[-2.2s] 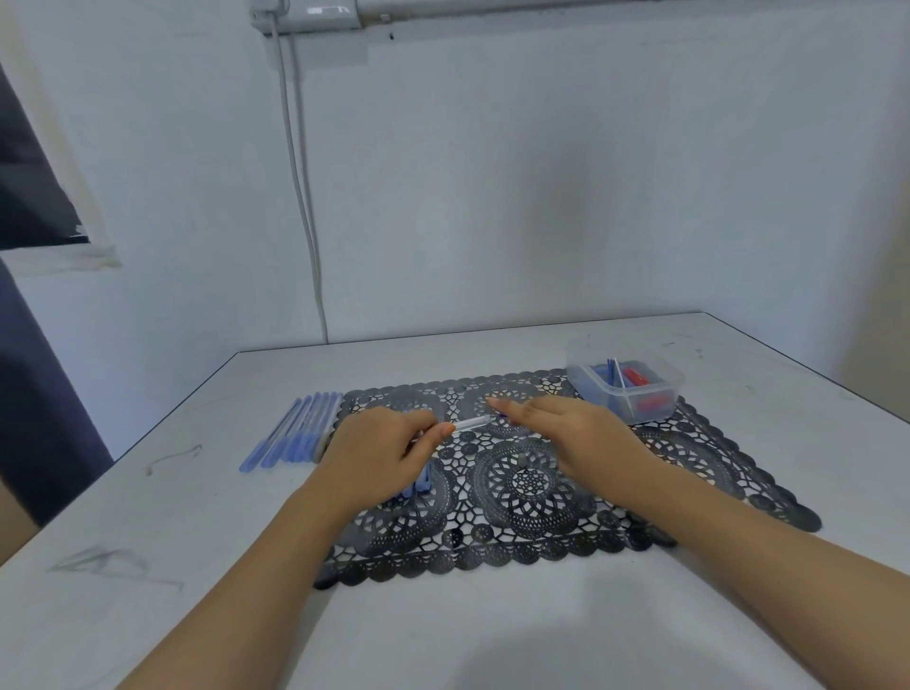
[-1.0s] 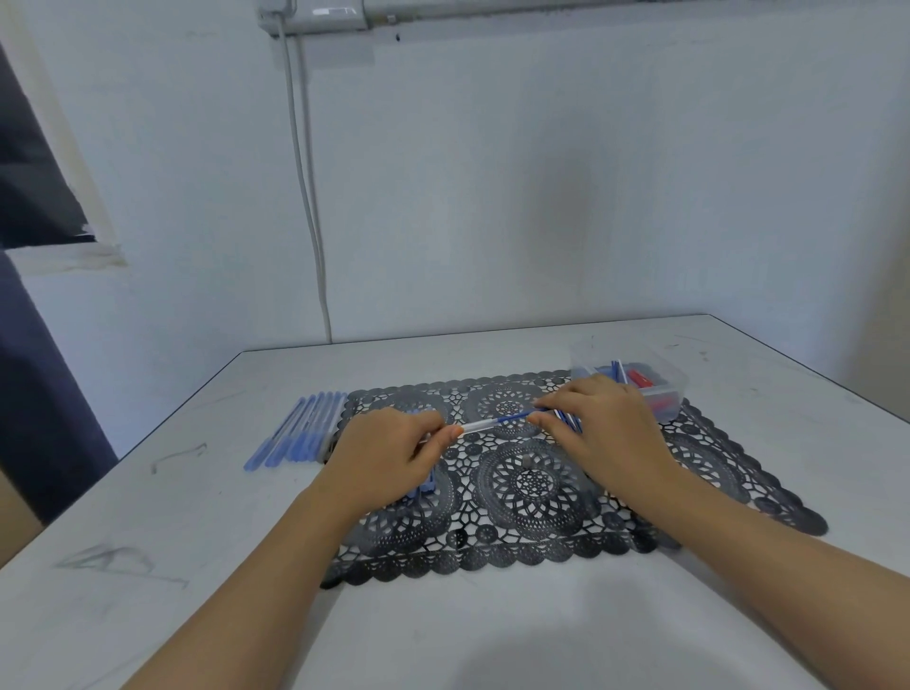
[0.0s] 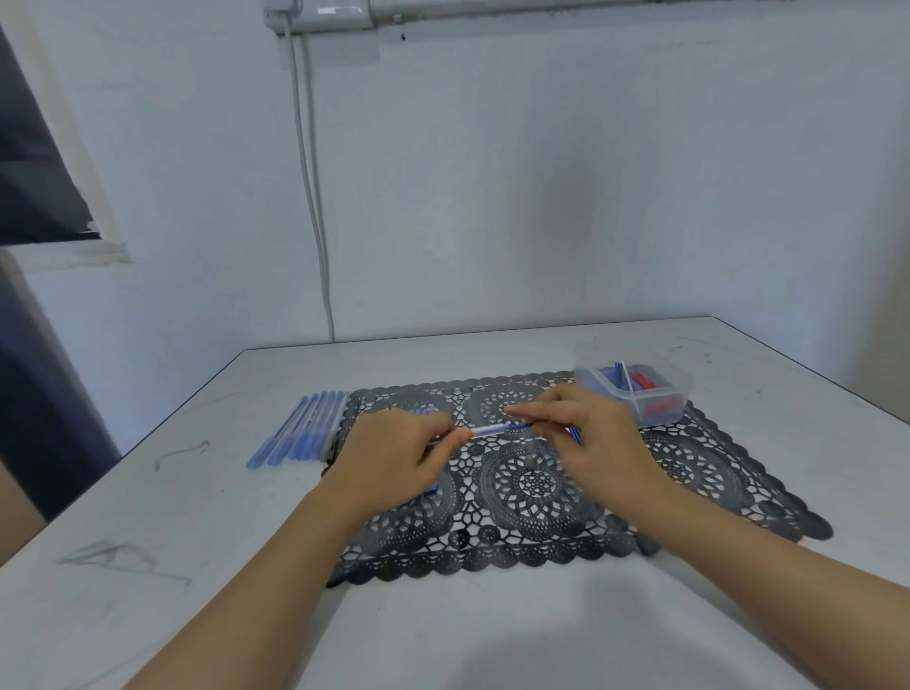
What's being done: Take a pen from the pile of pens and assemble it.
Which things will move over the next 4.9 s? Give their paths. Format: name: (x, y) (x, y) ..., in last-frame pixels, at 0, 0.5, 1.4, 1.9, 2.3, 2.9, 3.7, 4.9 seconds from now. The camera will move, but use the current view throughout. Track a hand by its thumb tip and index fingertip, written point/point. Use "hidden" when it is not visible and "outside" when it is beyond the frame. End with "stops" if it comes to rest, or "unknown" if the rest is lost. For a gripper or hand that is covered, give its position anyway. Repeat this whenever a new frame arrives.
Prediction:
clear pen with dark cap: (469, 431) (476, 437) (471, 433) (471, 434) (473, 434) (476, 441) stops
small pen end plug: hidden hidden hidden (530, 464) (516, 432) stops
left hand: (467, 429)/(445, 450) (477, 435)/(456, 456) (470, 429)/(446, 450) (470, 429)/(445, 453) (469, 431)/(451, 450) (477, 437)/(460, 452) (476, 435)/(450, 477) (482, 437)/(449, 476)
right hand: (538, 422)/(502, 404) (521, 446)/(513, 421) (522, 459)/(505, 435) (529, 460)/(518, 455) (516, 441)/(504, 420) (514, 445)/(504, 419) (516, 446)/(508, 432) (511, 443)/(505, 433)

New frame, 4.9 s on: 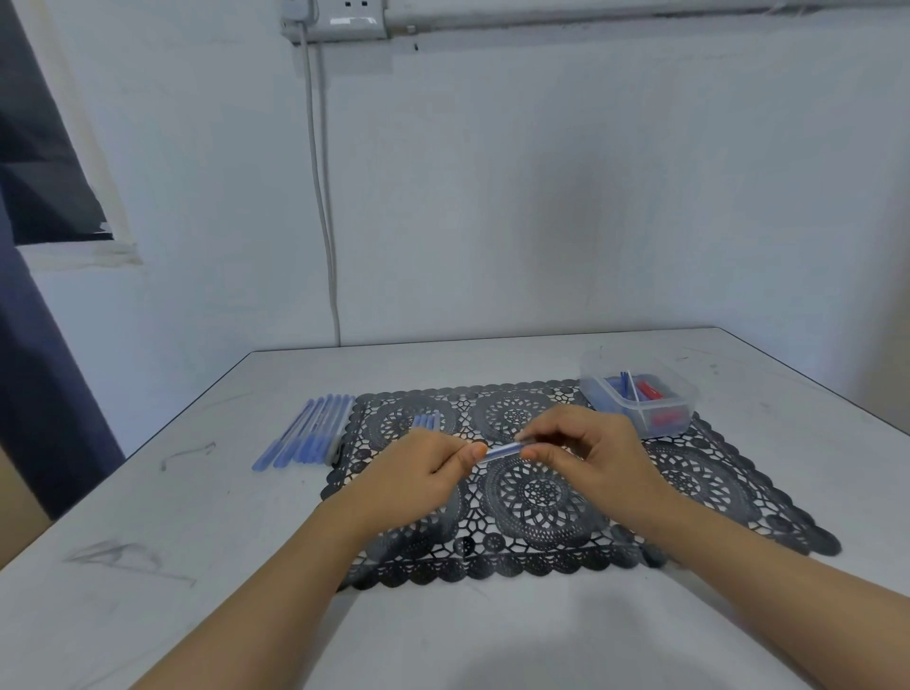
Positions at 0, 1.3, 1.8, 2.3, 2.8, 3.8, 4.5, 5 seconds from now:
clear pen with dark cap: (483, 455) (490, 458) (492, 455) (493, 448) (476, 440) (275, 422) stops
left hand: (489, 444)/(456, 483) (492, 447)/(455, 483) (491, 446)/(459, 474) (489, 433)/(456, 467) (468, 430)/(478, 429) (269, 431)/(275, 437) (264, 443)/(270, 455) (266, 437)/(278, 433)
right hand: (517, 451)/(512, 440) (522, 440)/(542, 469) (523, 434)/(542, 476) (524, 425)/(544, 475) (520, 436)/(516, 463) (485, 517)/(479, 446) (475, 489)/(481, 460) (436, 419)/(443, 419)

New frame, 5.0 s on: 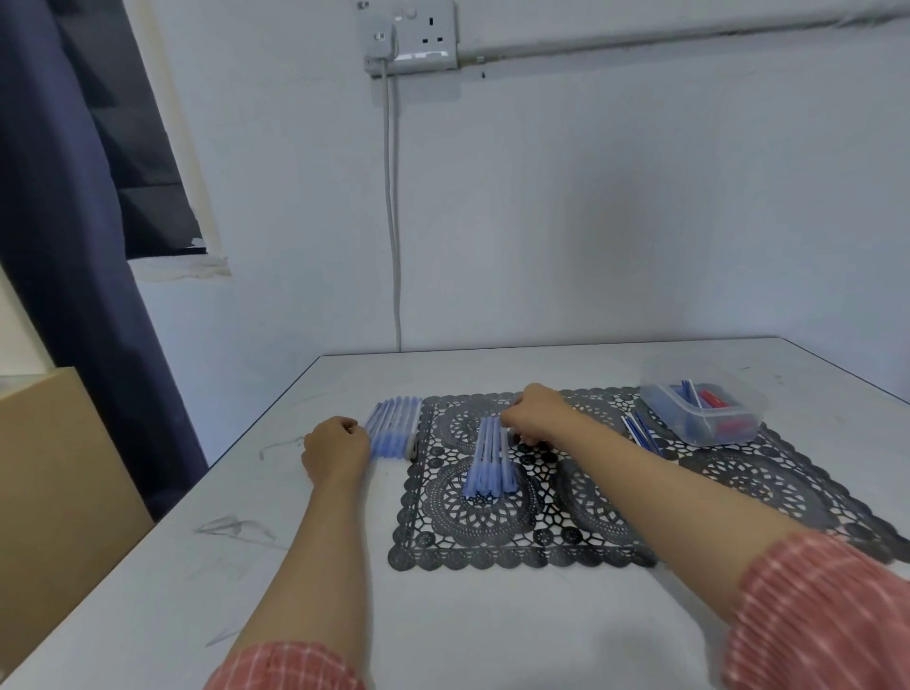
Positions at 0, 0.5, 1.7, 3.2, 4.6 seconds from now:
clear pen with blue cap: (506, 455) (529, 456) (532, 408) (540, 435) (532, 433)
small blue pen end plug: hidden hidden (590, 405) (581, 430) hidden
left hand: (349, 433)/(357, 430) (364, 427)/(358, 411) (534, 407)/(532, 393) (532, 424)/(517, 454) (524, 428)/(515, 448)
right hand: (506, 421)/(510, 421) (509, 434)/(509, 434) (575, 410)/(568, 397) (577, 432)/(580, 430) (565, 434)/(547, 421)

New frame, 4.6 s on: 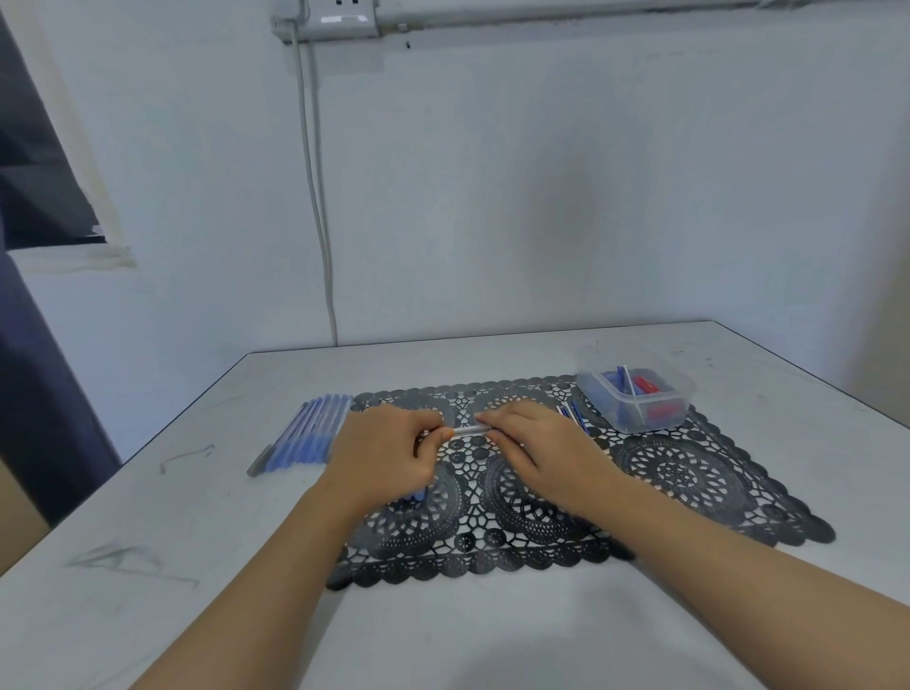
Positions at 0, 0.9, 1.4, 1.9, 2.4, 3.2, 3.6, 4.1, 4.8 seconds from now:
clear pen with blue cap: (451, 431) (447, 423) (444, 418) (431, 399) (433, 404) (436, 409) (440, 415) stops
small blue pen end plug: hidden (495, 418) (500, 425) (505, 430) (508, 435) (510, 447) stops
black ink refill: hidden hidden (487, 411) (472, 387) (475, 394) (483, 399) (470, 410) (492, 418) (566, 433)
left hand: (444, 425)/(437, 447) (447, 417)/(444, 435) (445, 410)/(440, 430) (427, 397)/(429, 416) (429, 398)/(426, 420) (433, 404)/(429, 426) (439, 409)/(431, 430) stops
right hand: (486, 429)/(472, 415) (509, 423)/(490, 420) (513, 402)/(489, 370) (517, 407)/(508, 406) (512, 430)/(496, 433) (528, 406)/(503, 383) (500, 428)/(469, 386) (506, 421)/(491, 412) (561, 406)/(545, 406)

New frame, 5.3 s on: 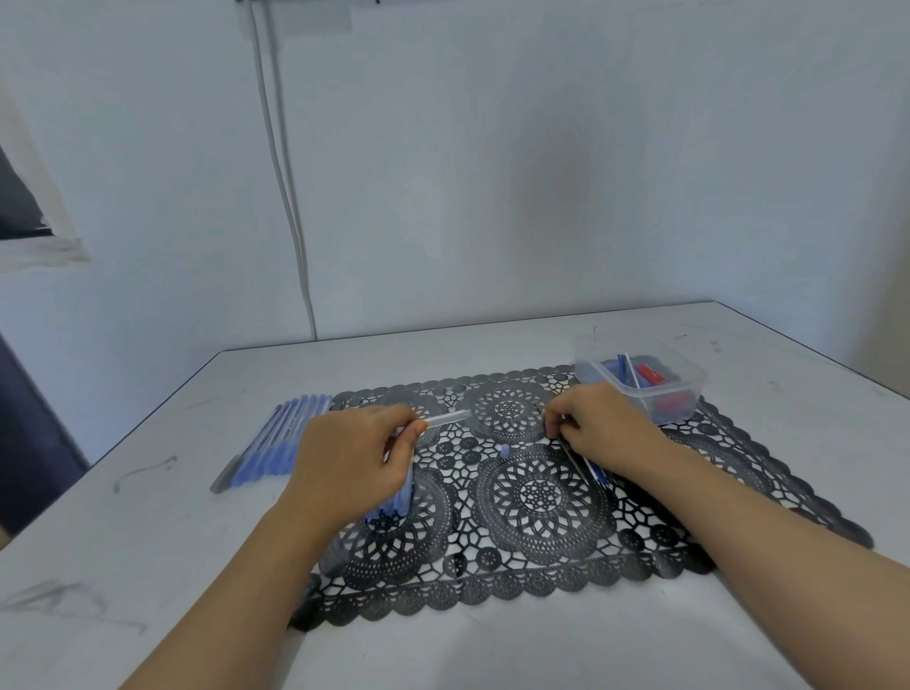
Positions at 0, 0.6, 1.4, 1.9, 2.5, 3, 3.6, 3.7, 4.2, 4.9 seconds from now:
blue ink refill: hidden hidden hidden hidden (545, 348) (480, 394) hidden hidden hidden (489, 401)
right hand: (568, 419)/(546, 434) (575, 410)/(554, 425) (627, 374)/(629, 379) (629, 367)/(633, 368) (539, 351)/(529, 334) (545, 428)/(480, 368) (546, 435)/(469, 381) (546, 434)/(468, 381) (545, 425)/(477, 384) (516, 393)/(516, 388)

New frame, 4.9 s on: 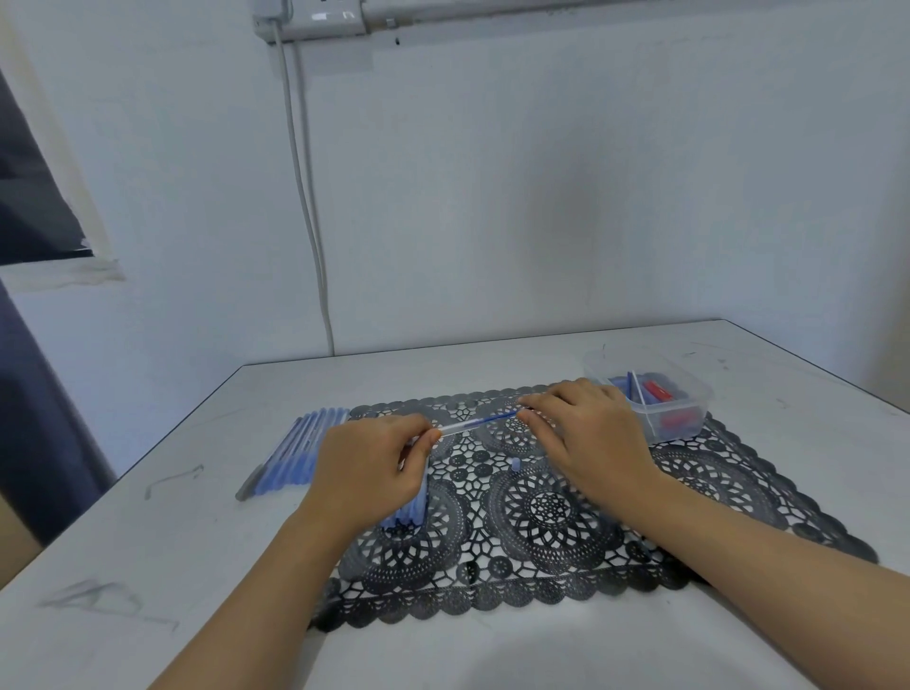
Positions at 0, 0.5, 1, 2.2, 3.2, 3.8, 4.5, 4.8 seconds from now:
clear pen with blue cap: (438, 431) (442, 434) (452, 440) (444, 436) (459, 440) (458, 443) (459, 438) (466, 445)
small blue pen end plug: (515, 464) (515, 464) (515, 464) (513, 464) (505, 430) (505, 433) (507, 423) hidden
blue ink refill: (500, 415) (491, 422) (477, 438) hidden hidden hidden hidden hidden
left hand: (437, 423)/(432, 445) (441, 428)/(436, 448) (446, 434)/(441, 453) (443, 429)/(439, 447) (459, 437)/(453, 454) (458, 439)/(451, 458) (458, 436)/(454, 453) (462, 440)/(458, 460)
right hand: (526, 408)/(526, 403) (541, 426)/(515, 406) (510, 432)/(482, 420) (505, 468)/(489, 451) (503, 433)/(496, 421) (503, 440)/(496, 426) (507, 420)/(494, 423) (507, 413)/(518, 455)

